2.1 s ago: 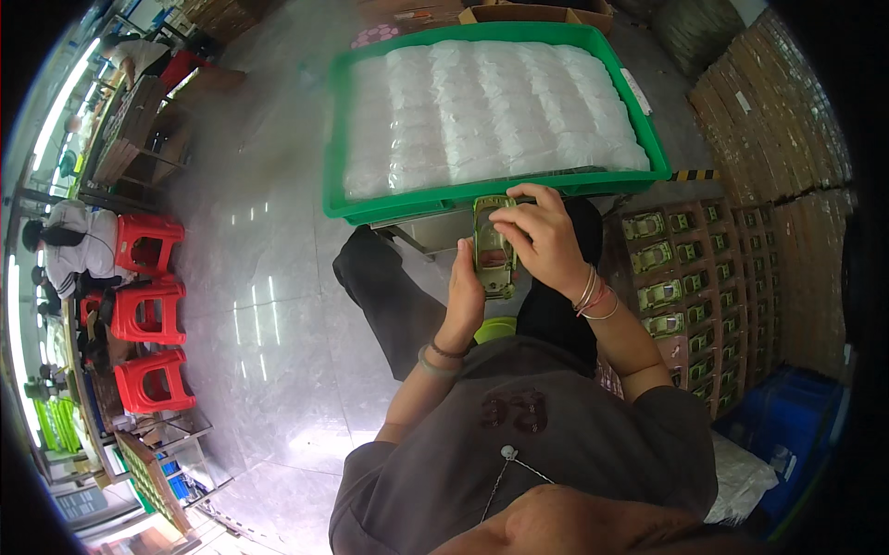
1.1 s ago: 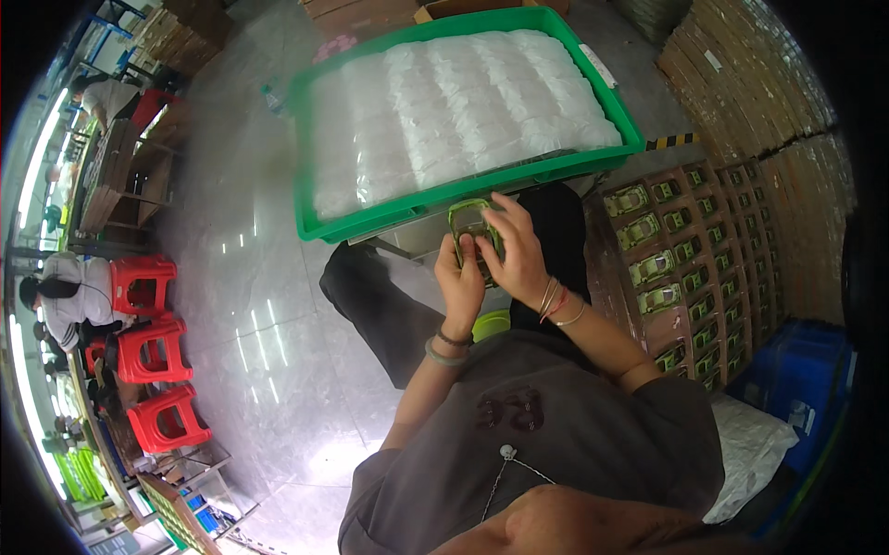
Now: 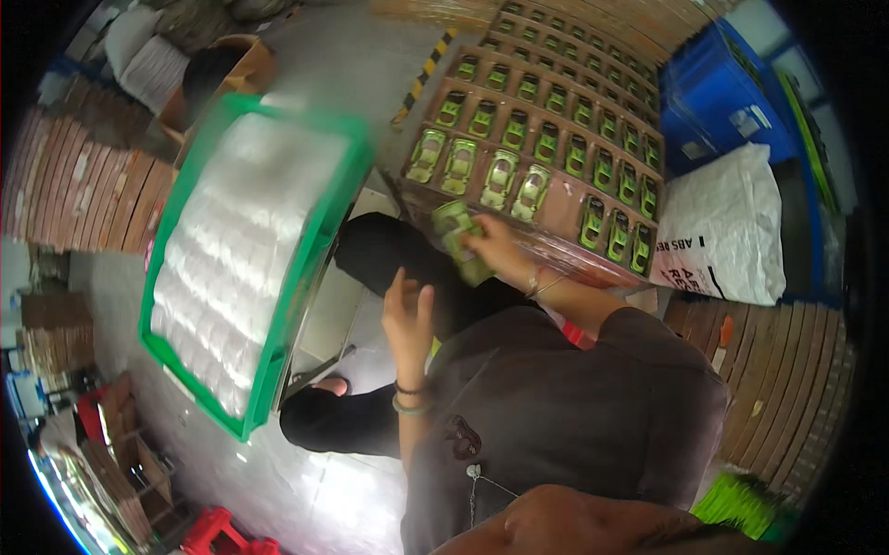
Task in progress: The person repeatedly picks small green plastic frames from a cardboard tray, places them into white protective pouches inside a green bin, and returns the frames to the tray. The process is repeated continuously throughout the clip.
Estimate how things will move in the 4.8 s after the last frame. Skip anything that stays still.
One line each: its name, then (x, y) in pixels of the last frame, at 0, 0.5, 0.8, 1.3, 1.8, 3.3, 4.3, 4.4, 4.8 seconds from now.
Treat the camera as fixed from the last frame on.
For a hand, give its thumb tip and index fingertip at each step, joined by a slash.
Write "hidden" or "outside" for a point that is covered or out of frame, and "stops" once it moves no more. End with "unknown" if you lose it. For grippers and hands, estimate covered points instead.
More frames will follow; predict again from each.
green toy car shell: (463, 241) (548, 209) stops
green toy car shell: (592, 222) (592, 222) (596, 217) (377, 358) (341, 389) (346, 348) (355, 329) (359, 328) (361, 318)
clear plastic window piece: hidden hidden hidden hidden (202, 317) (317, 354) hidden hidden hidden
left hand: (421, 286)/(404, 274) (402, 303)/(401, 294) (396, 313)/(397, 304) (376, 357)/(360, 337) (342, 392)/(344, 379) (323, 373)/(348, 346) (333, 340)/(340, 338) (335, 336)/(350, 343) (344, 324)/(354, 324)
right hand: (462, 237)/(462, 225) (589, 238)/(593, 221) (597, 208)/(603, 202) (351, 344)/(340, 343) (209, 315)/(199, 305) (324, 343)/(308, 341) (336, 331)/(342, 326) (341, 328)/(347, 324) (341, 311)/(329, 305)

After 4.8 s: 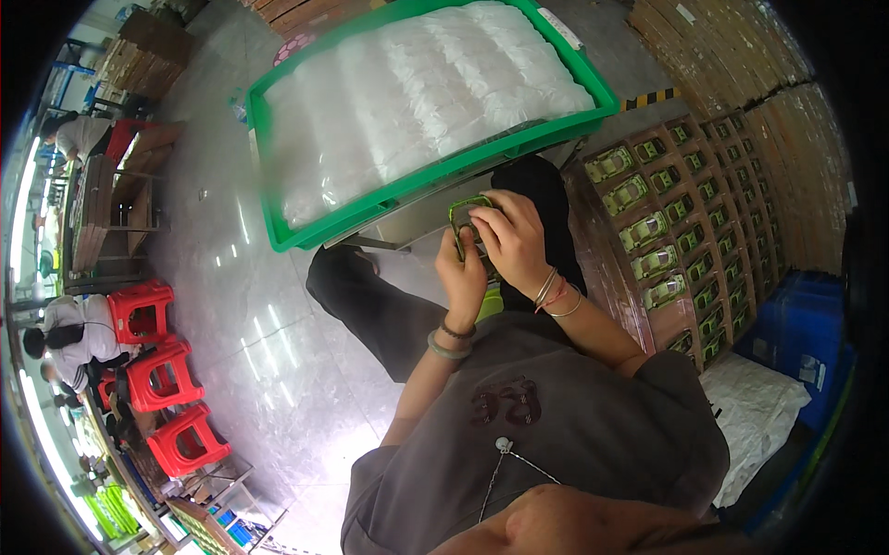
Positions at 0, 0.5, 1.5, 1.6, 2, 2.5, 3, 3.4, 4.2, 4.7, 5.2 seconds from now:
green toy car shell: (475, 236) (474, 241) (675, 316) (677, 321) stops
green toy car shell: hidden hidden (676, 353) (676, 353) (668, 349) (602, 268) (397, 281) (392, 273) (436, 247) (436, 250) (444, 248)
clear plastic window piece: hidden hidden hidden hidden hidden hidden hidden (322, 116) (426, 229) (429, 231) hidden
left hand: (465, 228)/(470, 235) (468, 232)/(473, 240) (548, 251)/(546, 239) (543, 249)/(542, 241) (531, 253)/(534, 251) (528, 273)/(525, 224) (405, 283)/(415, 274) (403, 281)/(403, 260) (405, 249)/(439, 237) (402, 251)/(441, 236) (425, 244)/(448, 243)
right hand: (483, 216)/(482, 203) (481, 225)/(477, 212) (652, 305)/(653, 306) (661, 316)/(660, 319) (668, 360)/(673, 353) (614, 269)/(603, 249) (350, 141)/(352, 128) (348, 129)/(345, 122) (446, 214)/(443, 203) (442, 226)/(432, 216) (446, 229)/(435, 216)

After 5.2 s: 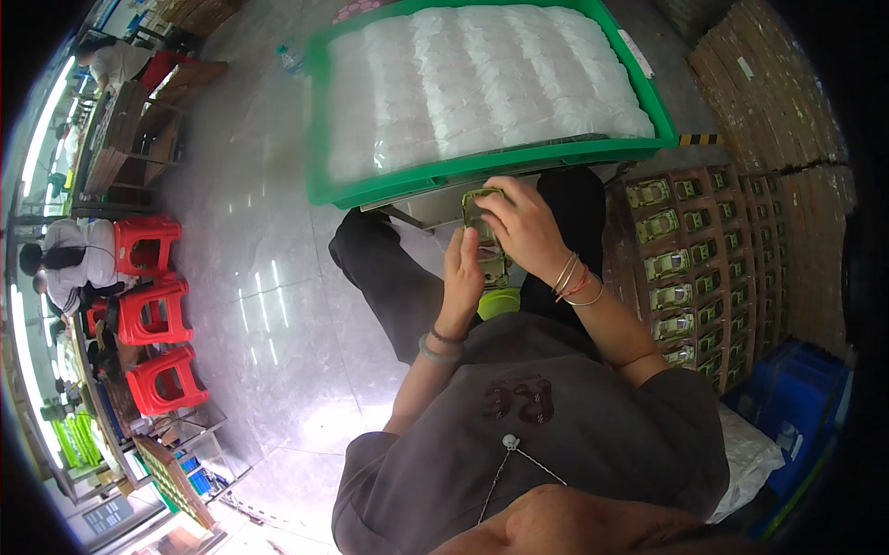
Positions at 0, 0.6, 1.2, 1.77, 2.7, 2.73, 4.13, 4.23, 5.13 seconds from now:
green toy car shell: (486, 236) (521, 232) (687, 382) stops
green toy car shell: hidden hidden hidden (667, 437) (428, 252) (424, 254) (477, 239) (480, 240) (501, 242)
clear plastic window piece: hidden hidden hidden hidden (398, 121) (396, 122) (473, 218) (474, 217) hidden
left hand: (466, 228)/(487, 232) (500, 228)/(503, 230) (528, 247)/(531, 242) (525, 256)/(528, 254) (429, 255)/(443, 251) (426, 254)/(439, 250) (444, 236)/(480, 230) (448, 236)/(482, 230) (489, 231)/(495, 231)
right hand: (491, 218)/(484, 202) (510, 225)/(518, 226) (676, 373)/(678, 377) (673, 421)/(678, 422) (406, 132)/(402, 117) (407, 132)/(401, 116) (481, 214)/(473, 206) (481, 213)/(474, 204) (499, 231)/(507, 230)

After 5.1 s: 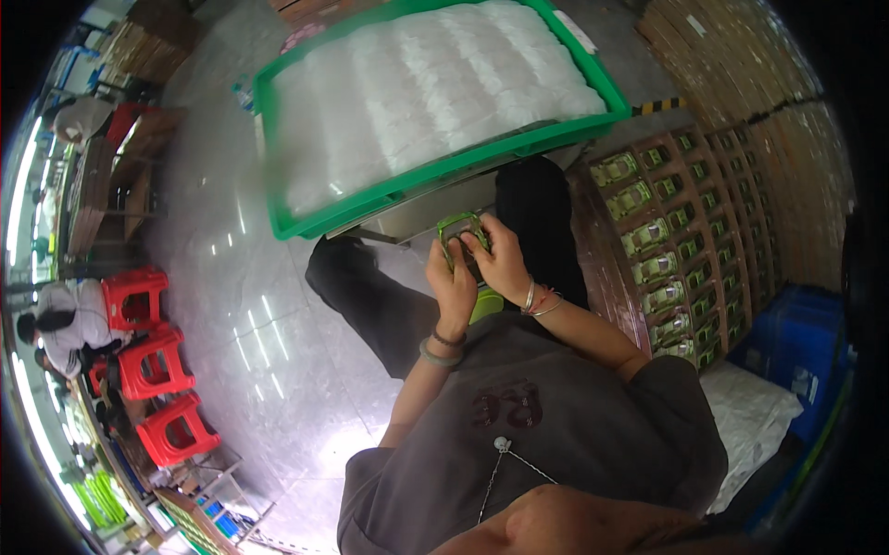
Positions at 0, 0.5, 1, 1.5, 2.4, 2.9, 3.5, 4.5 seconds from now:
green toy car shell: (465, 247) (626, 274) (669, 382) (679, 382) stops
green toy car shell: (730, 355) (730, 355) (730, 355) (738, 347) (402, 276) (398, 275) (423, 246) (449, 247)
clear plastic window piece: hidden hidden hidden hidden hidden (359, 161) (427, 226) (441, 228)
left hand: (454, 238)/(460, 237) (531, 255)/(530, 234) (509, 251)/(513, 250) (508, 262)/(508, 258) (399, 270)/(411, 263) (396, 267)/(407, 260) (394, 241)/(438, 232) (427, 240)/(452, 233)
right hand: (464, 236)/(472, 234) (625, 271)/(629, 268) (679, 374)/(683, 384) (722, 342)/(724, 351) (377, 180)/(371, 167) (379, 179)/(373, 165) (442, 217)/(442, 210) (450, 224)/(441, 211)

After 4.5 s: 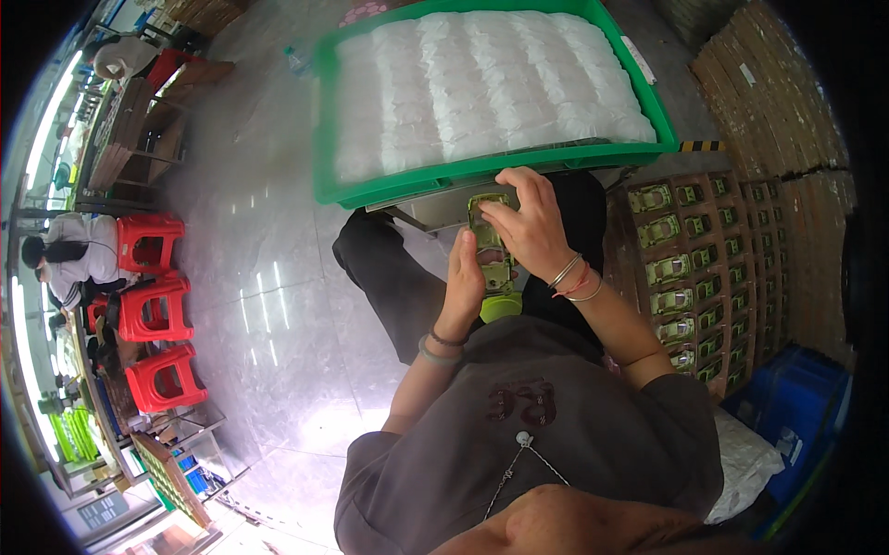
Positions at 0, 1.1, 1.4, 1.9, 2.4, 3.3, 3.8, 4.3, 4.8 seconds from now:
green toy car shell: (490, 240) (652, 304) (701, 406) (702, 390) hidden hidden hidden hidden hidden
green toy car shell: (715, 372) (715, 372) (715, 372) (700, 371) (711, 298) (413, 258) (439, 238) (451, 241) (455, 243)
clear plastic window piece: hidden hidden hidden hidden hidden (354, 130) (452, 187) (446, 213) (452, 222)
left hand: (468, 230)/(491, 227) (557, 259)/(556, 245) (541, 250)/(544, 246) (518, 251)/(518, 248) (531, 258)/(528, 234) (410, 252)/(431, 242) (423, 231)/(460, 230) (422, 238)/(460, 231) (426, 238)/(468, 235)
right hand: (494, 218)/(488, 204) (654, 307)/(662, 302) (700, 405)/(700, 409) (684, 367)/(686, 376) (725, 284)/(727, 280) (359, 142)/(356, 117) (469, 172)/(463, 165) (466, 217)/(456, 209) (461, 218)/(458, 213)

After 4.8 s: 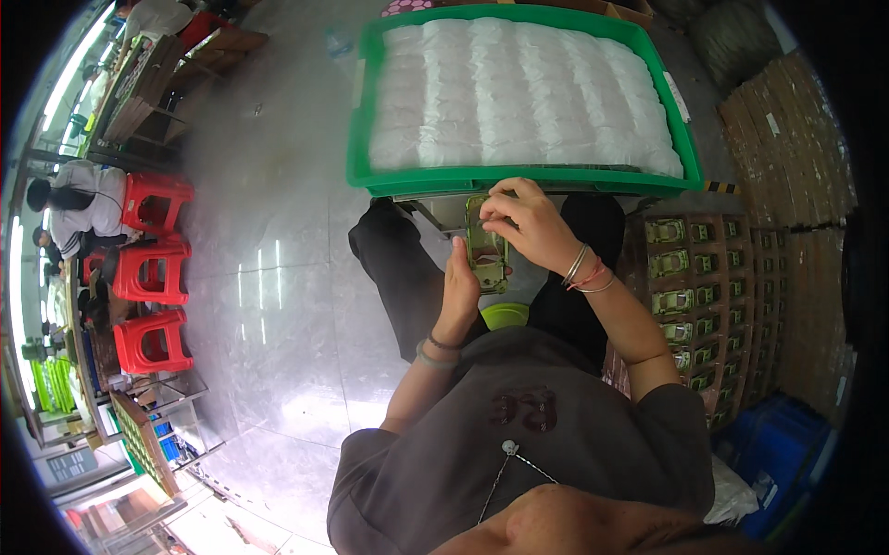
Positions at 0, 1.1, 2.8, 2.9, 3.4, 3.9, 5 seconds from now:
green toy car shell: (486, 246) (525, 243) hidden hidden hidden hidden hidden
green toy car shell: hidden hidden (637, 295) (565, 296) (449, 258) (453, 248) (502, 248)
clear plastic window piece: hidden hidden hidden hidden hidden (423, 78) (497, 221)
left hand: (453, 236)/(492, 240) (513, 239)/(517, 237) (569, 281)/(572, 235) (543, 288)/(551, 247) (455, 265)/(464, 254) (445, 246)/(466, 243) (472, 242)/(507, 252)
right hand: (491, 223)/(490, 217) (522, 237)/(530, 239) (646, 294)/(637, 276) (567, 282)/(554, 271) (399, 126)/(404, 110) (443, 85)/(440, 76) (507, 230)/(504, 219)

